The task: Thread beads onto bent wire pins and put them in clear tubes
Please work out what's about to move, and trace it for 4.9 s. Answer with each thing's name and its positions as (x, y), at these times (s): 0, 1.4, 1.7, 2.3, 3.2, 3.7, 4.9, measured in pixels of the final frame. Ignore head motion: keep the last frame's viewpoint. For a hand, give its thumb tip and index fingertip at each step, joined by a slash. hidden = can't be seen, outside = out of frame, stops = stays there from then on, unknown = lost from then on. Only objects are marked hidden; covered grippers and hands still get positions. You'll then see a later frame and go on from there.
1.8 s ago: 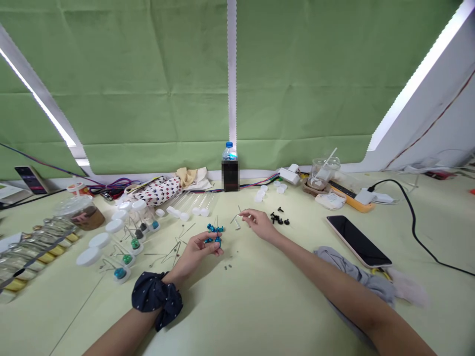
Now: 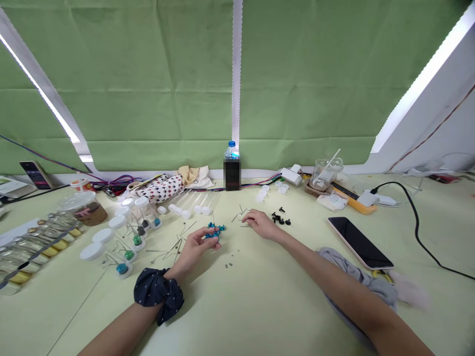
tiny grey metal bead: (231, 264) (231, 264) (231, 264) (230, 264) hidden hidden (223, 236)
right hand: (248, 220)/(243, 223) (239, 263)/(231, 265) (239, 263)/(230, 265) (239, 262)/(230, 267) (235, 260)/(226, 264) (235, 261)/(226, 264) (232, 236)/(223, 235)

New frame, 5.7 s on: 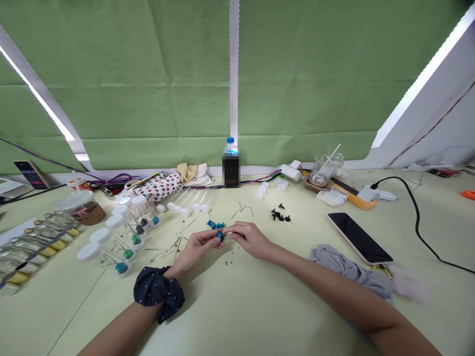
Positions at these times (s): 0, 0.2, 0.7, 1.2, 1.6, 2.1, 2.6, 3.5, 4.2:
left hand: (220, 240)/(225, 232) (220, 242)/(223, 234) (221, 243)/(220, 237) (222, 245)/(219, 238) (223, 246)/(218, 241) stops
right hand: (230, 234)/(221, 233) (230, 235)/(221, 235) (230, 236)/(220, 237) (230, 237)/(224, 238) (229, 236)/(230, 239) (233, 236)/(230, 239) (233, 235)/(231, 241) stops

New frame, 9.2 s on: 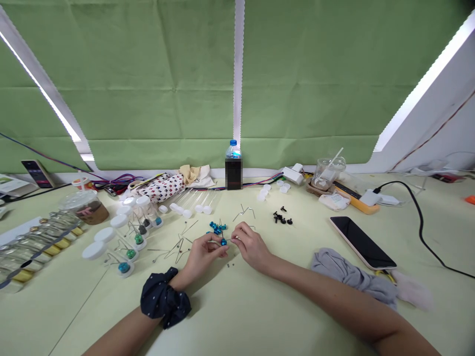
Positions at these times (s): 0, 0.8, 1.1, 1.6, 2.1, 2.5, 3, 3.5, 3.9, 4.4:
blue bead on a wire pin: (223, 242) (224, 245) (225, 245) (224, 245) (223, 242) (224, 242) (224, 242) (224, 243) (223, 243) (212, 229)
left hand: (228, 247)/(222, 244) (227, 248)/(225, 246) (227, 248)/(226, 246) (227, 248)/(228, 247) (224, 245)/(226, 242) (225, 245)/(227, 243) (225, 246)/(227, 243) (225, 246)/(227, 241) (225, 246)/(226, 241) (216, 233)/(216, 231)
right hand: (235, 238)/(233, 242) (235, 240)/(233, 245) (236, 241)/(234, 247) (236, 243)/(234, 249) (231, 246)/(229, 247) (232, 247)/(230, 248) (233, 246)/(234, 253) (233, 244)/(235, 255) (232, 246)/(232, 252) (237, 243)/(237, 247)

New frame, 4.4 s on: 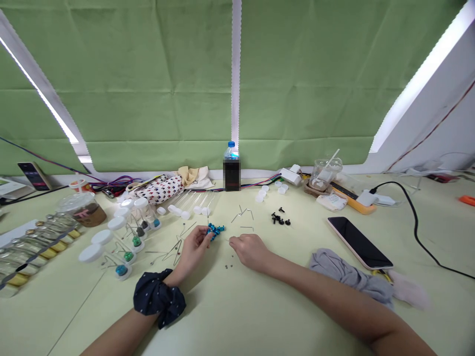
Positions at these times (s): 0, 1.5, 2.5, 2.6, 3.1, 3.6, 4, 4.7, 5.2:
blue bead on a wire pin: (210, 230) (208, 233) (203, 224) (202, 224) (205, 224) (224, 232) (236, 241) stops
small black bead cap: hidden (284, 225) (288, 222) (287, 220) (286, 221) (261, 228) (240, 242) stops
left hand: (214, 234)/(214, 232) (215, 234)/(210, 232) (209, 225)/(205, 223) (208, 225)/(204, 223) (211, 226)/(208, 223) (229, 236)/(225, 231) (238, 246)/(235, 238) stops
right hand: (235, 245)/(235, 248) (240, 238)/(239, 238) (291, 223)/(290, 217) (290, 221)/(290, 217) (290, 219)/(291, 220) (257, 229)/(258, 227) (241, 245)/(237, 242) (242, 249)/(241, 245) (242, 249)/(241, 244)

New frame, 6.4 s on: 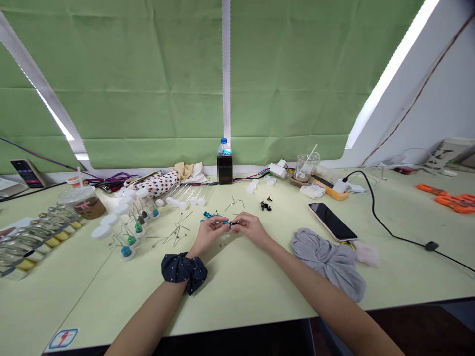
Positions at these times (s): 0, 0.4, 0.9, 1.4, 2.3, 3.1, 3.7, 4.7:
right hand: (233, 228)/(232, 225) (233, 225)/(233, 225) (235, 221)/(238, 222) (234, 224)/(234, 220) (234, 223)/(235, 220) (235, 218)/(235, 227) (234, 220)/(234, 227) (236, 217)/(237, 228)

